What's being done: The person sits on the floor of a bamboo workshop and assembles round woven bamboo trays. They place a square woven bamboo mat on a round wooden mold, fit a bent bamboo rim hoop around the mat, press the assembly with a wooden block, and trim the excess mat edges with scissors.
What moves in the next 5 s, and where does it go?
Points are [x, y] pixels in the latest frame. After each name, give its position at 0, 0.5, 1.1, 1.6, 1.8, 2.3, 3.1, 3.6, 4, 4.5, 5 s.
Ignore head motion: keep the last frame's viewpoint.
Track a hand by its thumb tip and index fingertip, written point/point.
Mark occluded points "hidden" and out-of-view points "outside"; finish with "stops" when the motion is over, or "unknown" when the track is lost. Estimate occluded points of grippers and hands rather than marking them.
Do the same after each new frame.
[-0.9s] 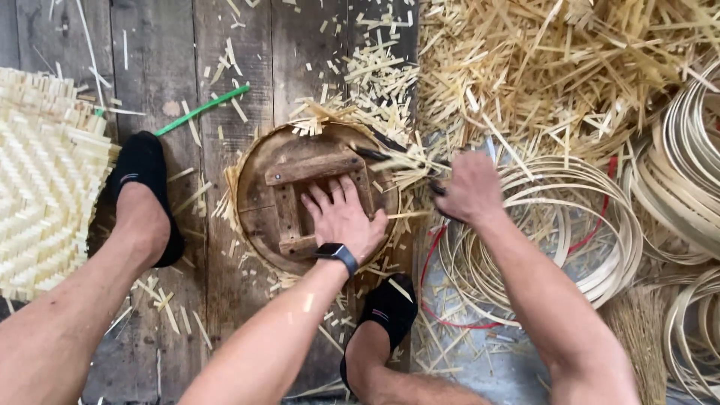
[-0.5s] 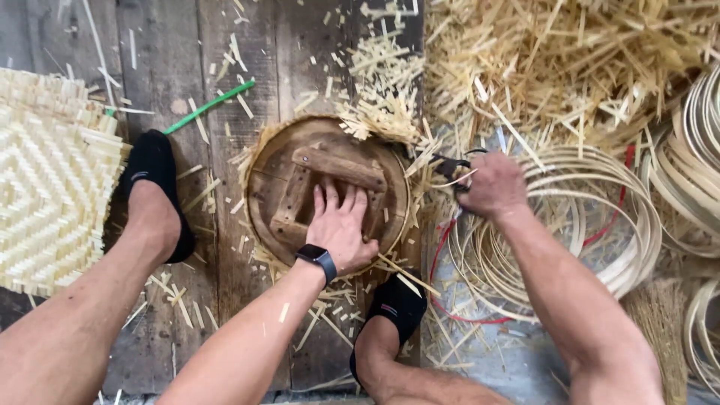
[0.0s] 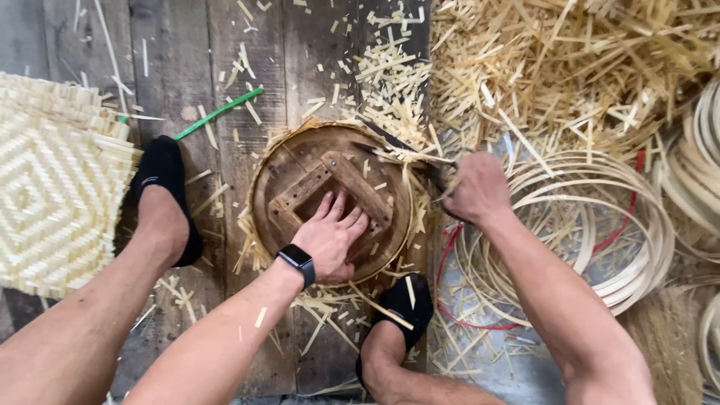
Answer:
black metal scissors: [419, 164] [422, 168] [411, 148] [417, 154] [435, 159] [453, 161] [417, 155] [412, 157] [436, 157] [449, 162] [451, 146]
round wooden mold with square base: [333, 202] [332, 200] [338, 202] [335, 199] [332, 199] [334, 198] [333, 205] [336, 216] [337, 217] [337, 217] [343, 215]
round woven bamboo tray with rim: [333, 202] [331, 201] [338, 202] [335, 199] [332, 199] [333, 198] [332, 205] [336, 217] [337, 217] [336, 217] [342, 215]
left hand: [348, 270]/[363, 210] [386, 217]/[340, 164] [364, 252]/[371, 186] [344, 257]/[373, 200] [383, 226]/[345, 179] [371, 244]/[356, 184] [325, 270]/[361, 218] [320, 261]/[363, 241] [386, 258]/[357, 198] [382, 251]/[361, 199] [374, 268]/[375, 214]
right hand: [456, 177]/[465, 175] [457, 179]/[471, 186] [462, 174]/[464, 175] [457, 168]/[469, 170] [461, 180]/[485, 181] [476, 185]/[497, 188] [454, 179]/[463, 172] [444, 177]/[457, 171] [465, 187]/[479, 169] [466, 186]/[482, 196] [472, 169]/[482, 173]

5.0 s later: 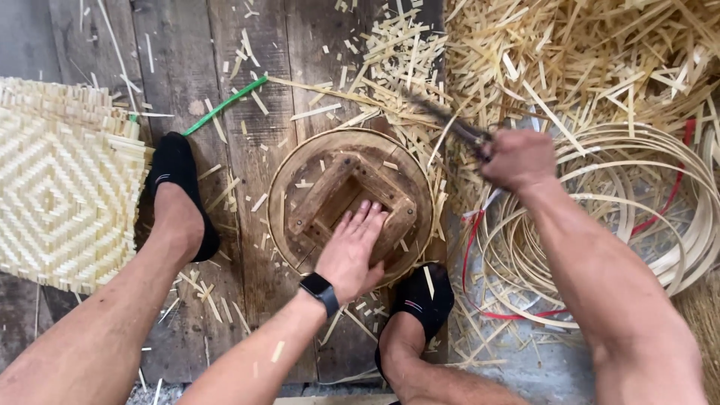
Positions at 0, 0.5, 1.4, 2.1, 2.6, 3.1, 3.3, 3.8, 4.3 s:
black metal scissors: [464, 132] [516, 110] stops
round wooden mold with square base: [350, 209] [357, 216] [358, 220] [363, 220] [402, 234] [602, 263] [536, 243] [360, 200] [356, 202]
round woven bamboo tray with rim: [350, 209] [357, 215] [359, 219] [365, 219] [356, 197] outside outside hidden hidden
square woven bamboo mat: [63, 189] [63, 189] [63, 189] [63, 189] [63, 189] [63, 189] [63, 189] [63, 189] outside
left hand: [383, 263]/[383, 207] [373, 132]/[357, 142] [281, 196]/[275, 194] [296, 242]/[289, 239] [295, 258]/[299, 217] outside [319, 59]/[332, 46] [229, 184]/[229, 174] outside
right hand: [491, 153]/[502, 158] [429, 192]/[432, 190] [439, 223]/[442, 223] [418, 237]/[430, 223] [430, 251]/[424, 230] [634, 313]/[641, 262] [580, 335]/[570, 296] [446, 220]/[438, 208] [432, 229]/[422, 224]

